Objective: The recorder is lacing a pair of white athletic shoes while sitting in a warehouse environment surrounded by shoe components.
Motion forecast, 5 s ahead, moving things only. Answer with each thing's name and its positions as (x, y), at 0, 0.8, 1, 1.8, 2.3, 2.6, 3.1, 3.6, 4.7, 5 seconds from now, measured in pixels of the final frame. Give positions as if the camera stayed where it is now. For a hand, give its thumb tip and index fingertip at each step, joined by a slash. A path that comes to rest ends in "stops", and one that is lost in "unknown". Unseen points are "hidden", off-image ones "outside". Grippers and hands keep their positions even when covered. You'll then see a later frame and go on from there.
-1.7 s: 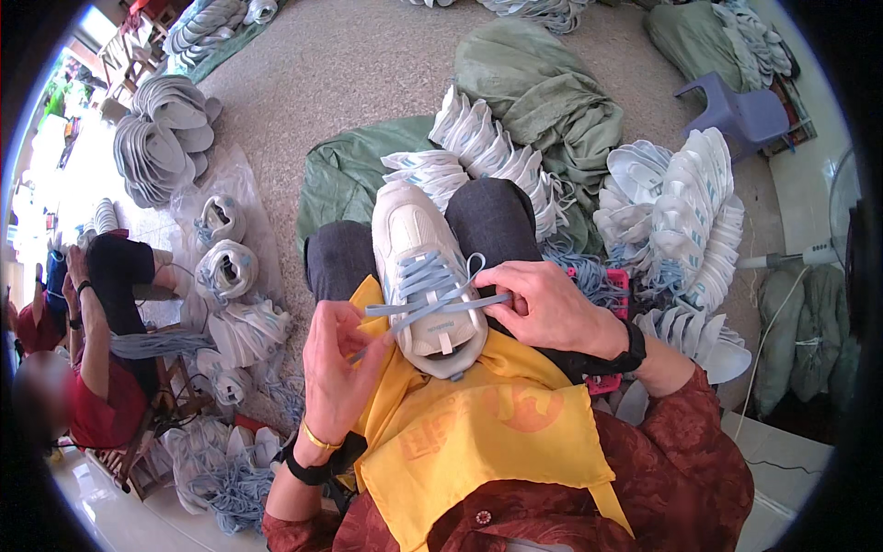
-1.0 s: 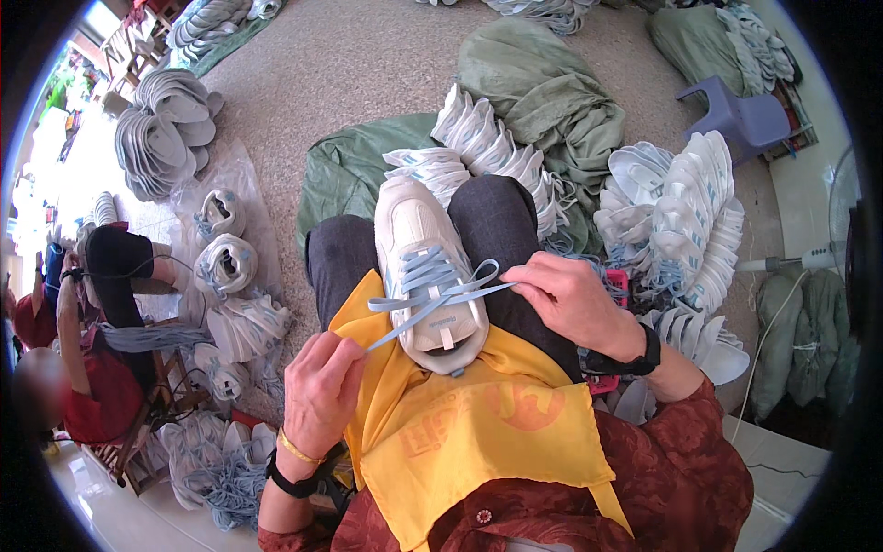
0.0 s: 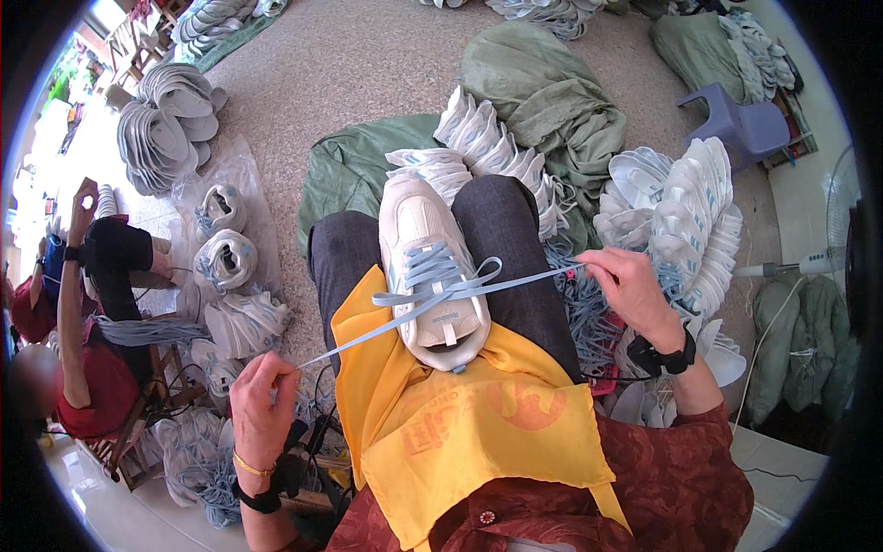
left hand: (293, 374)/(287, 375) (256, 381)/(248, 379) (250, 375)/(245, 372) (363, 336)/(357, 336) (372, 320)/(362, 322) (376, 345)/(370, 338) (374, 329)/(365, 329) (386, 318)/(378, 317) (393, 308)/(384, 306) (401, 310)/(387, 306)
right hand: (592, 266)/(584, 259) (607, 261)/(600, 255) (605, 260)/(604, 259) (500, 285)/(494, 292) (488, 287)/(488, 283) (482, 281)/(481, 277) (478, 286)/(483, 281) (477, 284)/(488, 275) (488, 277)/(494, 272) (493, 281)/(494, 274)

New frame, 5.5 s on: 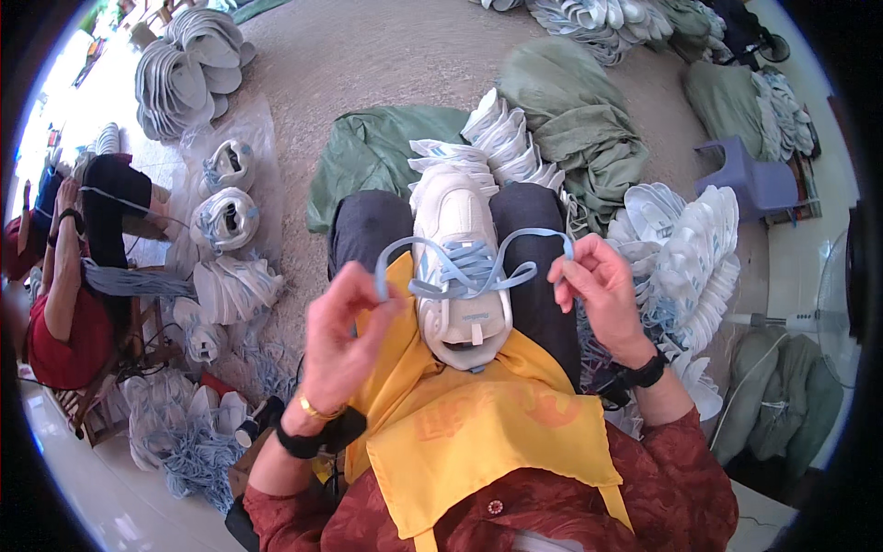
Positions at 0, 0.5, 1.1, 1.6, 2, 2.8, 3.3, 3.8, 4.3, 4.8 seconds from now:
left hand: (392, 307)/(382, 304) (211, 347)/(203, 356) (248, 381)/(251, 379) (238, 377)/(233, 385) (209, 380)/(207, 388) (155, 388)/(152, 396) (155, 363)/(153, 367) (174, 353)/(171, 353) (181, 279)/(176, 277) (343, 344)/(335, 338)
right hand: (565, 263)/(567, 265) (664, 278)/(662, 268) (667, 307)/(666, 296) (515, 290)/(515, 278) (512, 282)/(505, 264) (519, 315)/(519, 305) (576, 288)/(575, 281) (648, 281)/(643, 274) (624, 272)/(629, 282) (541, 293)/(539, 289)

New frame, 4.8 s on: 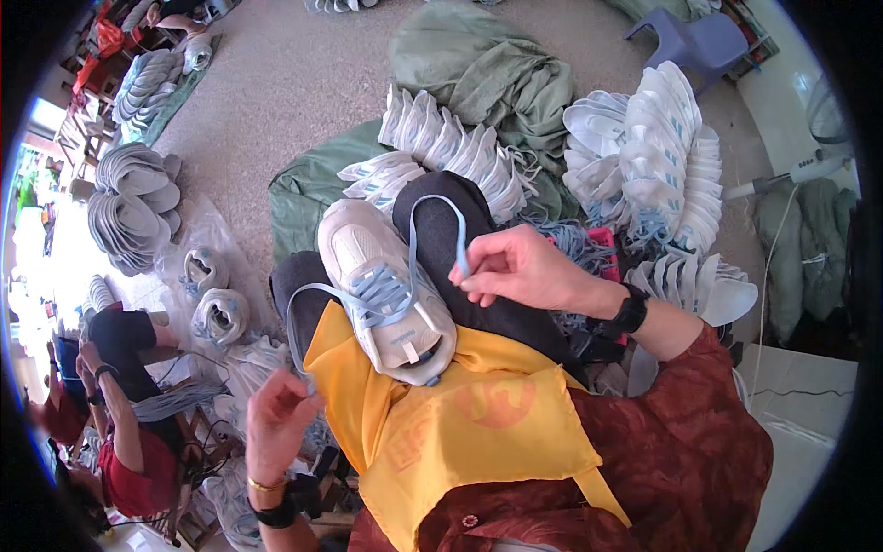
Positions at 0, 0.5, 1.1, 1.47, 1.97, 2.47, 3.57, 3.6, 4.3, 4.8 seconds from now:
left hand: (318, 399)/(308, 398) (342, 367)/(338, 366) (303, 363)/(305, 366) (287, 353)/(285, 359) (336, 366)/(326, 368) (360, 339)/(350, 344) (376, 343)/(353, 343) (382, 346)/(355, 343) (375, 346)/(362, 338) (372, 345)/(362, 336)
right hand: (468, 285)/(466, 281) (429, 292)/(426, 288) (429, 297)/(427, 293) (436, 293)/(433, 289) (436, 292)/(434, 287) (436, 294)/(433, 287) (434, 316)/(434, 298) (436, 316)/(434, 298) (437, 311)/(432, 299) (393, 336)/(391, 328)

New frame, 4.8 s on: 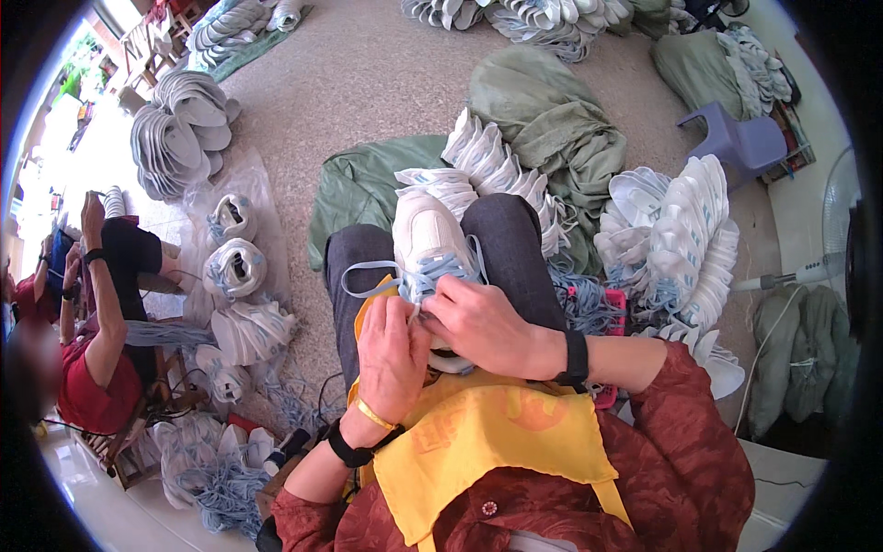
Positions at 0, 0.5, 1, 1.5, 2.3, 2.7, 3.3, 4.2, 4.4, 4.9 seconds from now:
light blue shoelace: (436, 275) (443, 284) (434, 276) (445, 290) stops
left hand: (415, 325)/(410, 314) (413, 320)/(404, 315) (460, 330)/(454, 318) (345, 354)/(335, 356) (409, 330)/(404, 317) (403, 304)/(400, 300) (403, 310)/(398, 308) (400, 351)/(393, 335) (391, 347)/(387, 344) (365, 356)/(361, 351)
right hand: (436, 323)/(438, 314) (515, 329)/(523, 326) (477, 296)/(479, 305) (589, 276)/(597, 294) (481, 291)/(480, 286) (483, 292)/(483, 288) (488, 295)/(483, 299) (520, 325)/(520, 309) (530, 298)/(527, 292) (566, 281)/(566, 274)

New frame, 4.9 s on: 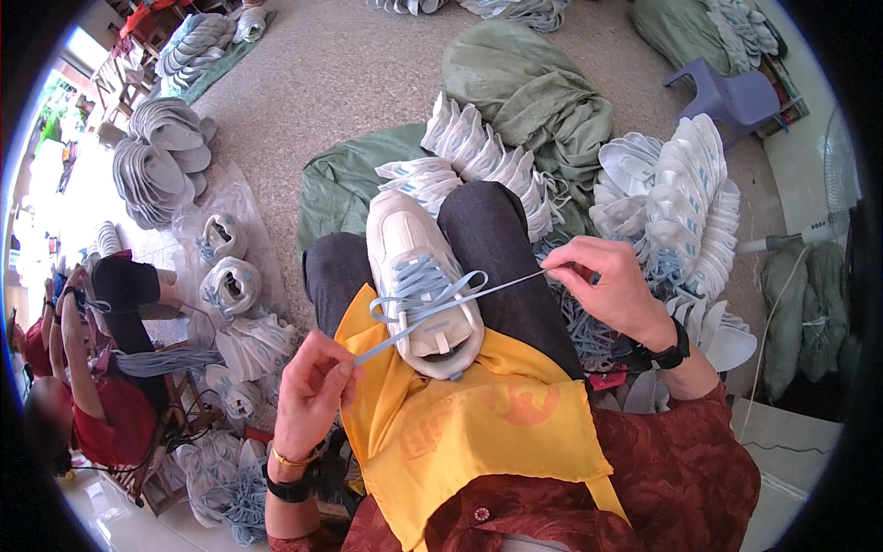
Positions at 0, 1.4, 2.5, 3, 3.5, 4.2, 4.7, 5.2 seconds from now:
left hand: (352, 369)/(347, 365) (332, 380)/(325, 379) (377, 360)/(368, 360) (365, 345)/(356, 346) (371, 345)/(362, 343) (371, 348)/(360, 346) (365, 346)/(355, 347) (374, 334)/(361, 334)
right hand: (554, 270)/(552, 264) (586, 264)/(582, 257) (487, 286)/(488, 283) (474, 298)/(476, 293) (476, 297)/(476, 293) (475, 302)/(477, 297) (464, 301)/(468, 294) (474, 300)/(474, 295)

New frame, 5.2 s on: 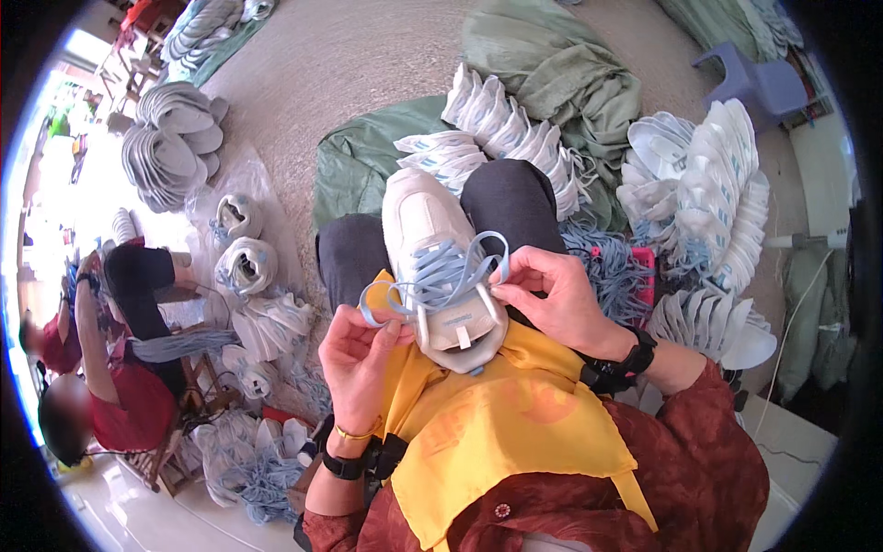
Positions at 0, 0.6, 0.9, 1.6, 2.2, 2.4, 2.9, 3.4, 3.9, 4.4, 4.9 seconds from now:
left hand: (391, 324)/(377, 325) (410, 326)/(402, 331) (405, 323)/(396, 328) (426, 336)/(404, 330) (417, 326)/(401, 324) (419, 325)/(403, 324) (416, 325)/(395, 325) (420, 327)/(398, 319) (414, 324)/(396, 319) (414, 325)/(397, 320) (417, 322)/(411, 316)
right hand: (497, 289)/(498, 284) (501, 285)/(500, 278) (500, 284)/(502, 276) (488, 311)/(497, 292) (495, 307)/(485, 293) (475, 334)/(473, 326) (434, 325)/(437, 312) (490, 347)/(495, 340) (503, 254)/(491, 248) (484, 273)/(482, 263) (502, 298)/(505, 289)

